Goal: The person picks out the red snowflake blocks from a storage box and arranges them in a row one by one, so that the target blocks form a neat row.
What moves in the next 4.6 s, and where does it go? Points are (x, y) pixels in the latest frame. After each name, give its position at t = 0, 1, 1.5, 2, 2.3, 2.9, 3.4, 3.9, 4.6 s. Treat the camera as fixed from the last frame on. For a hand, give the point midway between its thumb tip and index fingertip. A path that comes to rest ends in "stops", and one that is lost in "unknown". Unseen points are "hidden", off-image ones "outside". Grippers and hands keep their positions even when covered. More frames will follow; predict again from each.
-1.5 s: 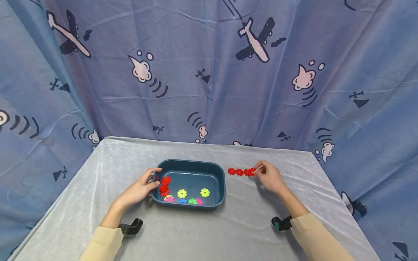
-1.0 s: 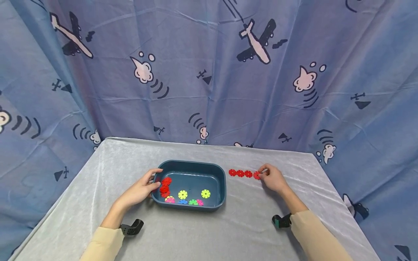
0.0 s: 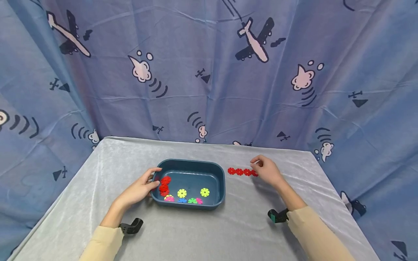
red snowflake block: (164, 188) (164, 188) (164, 188) (164, 188) (164, 188) (162, 188) (166, 188) (169, 187) (177, 184)
right hand: (258, 163) (216, 164) (197, 170) (181, 175) (176, 180) (170, 188) (174, 188) (177, 185) (186, 180)

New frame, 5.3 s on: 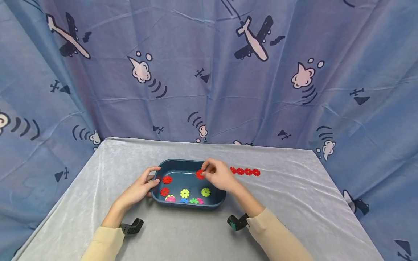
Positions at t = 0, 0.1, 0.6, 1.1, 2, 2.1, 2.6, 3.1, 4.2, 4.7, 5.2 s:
red snowflake block: (200, 175) (207, 173) (235, 169) (257, 170) (265, 173) stops
right hand: (210, 172) (216, 170) (245, 168) (267, 168) (272, 170) (272, 169) (257, 163) (231, 163) (180, 178) (172, 186) (171, 191)

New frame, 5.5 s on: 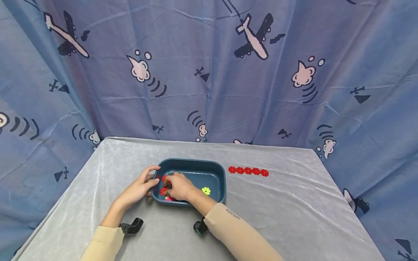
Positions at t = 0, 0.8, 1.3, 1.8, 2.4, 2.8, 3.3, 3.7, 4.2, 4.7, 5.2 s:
red snowflake block: (164, 191) (165, 192) (168, 187) (182, 180) (200, 176) (219, 171) (251, 167) (267, 167) (274, 174) stops
right hand: (171, 190) (173, 191) (176, 185) (189, 179) (208, 175) (227, 170) (259, 165) (276, 165) (283, 172) (281, 171) (265, 162)

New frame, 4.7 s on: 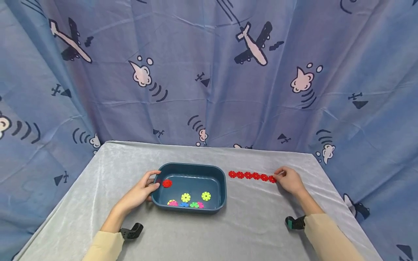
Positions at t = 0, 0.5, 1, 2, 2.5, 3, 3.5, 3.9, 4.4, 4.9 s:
red snowflake block: (167, 183) (167, 183) (167, 183) (167, 183) (167, 183) (166, 183) (167, 183) (167, 186) (173, 186) (183, 178)
right hand: (281, 175) (265, 167) (238, 167) (192, 174) (179, 178) (174, 181) (174, 183) (176, 186) (183, 183) (194, 176)

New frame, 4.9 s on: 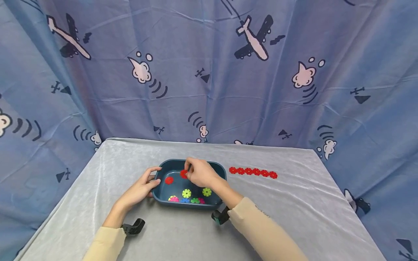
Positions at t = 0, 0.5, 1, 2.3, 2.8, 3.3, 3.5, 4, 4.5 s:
red snowflake block: (184, 174) (206, 168) (239, 163) (281, 176) stops
right hand: (194, 172) (216, 167) (249, 163) (291, 175) (291, 172) (268, 165) (257, 164) (229, 160) (202, 161)

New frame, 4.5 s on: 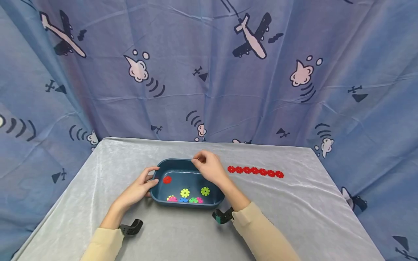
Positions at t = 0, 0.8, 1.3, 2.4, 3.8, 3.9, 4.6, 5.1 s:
red snowflake block: (167, 180) (167, 180) (167, 180) (168, 183) (182, 175) (186, 174) (227, 163) (258, 159)
right hand: (200, 161) (179, 170) (175, 177) (176, 183) (191, 174) (195, 172) (236, 162) (265, 158)

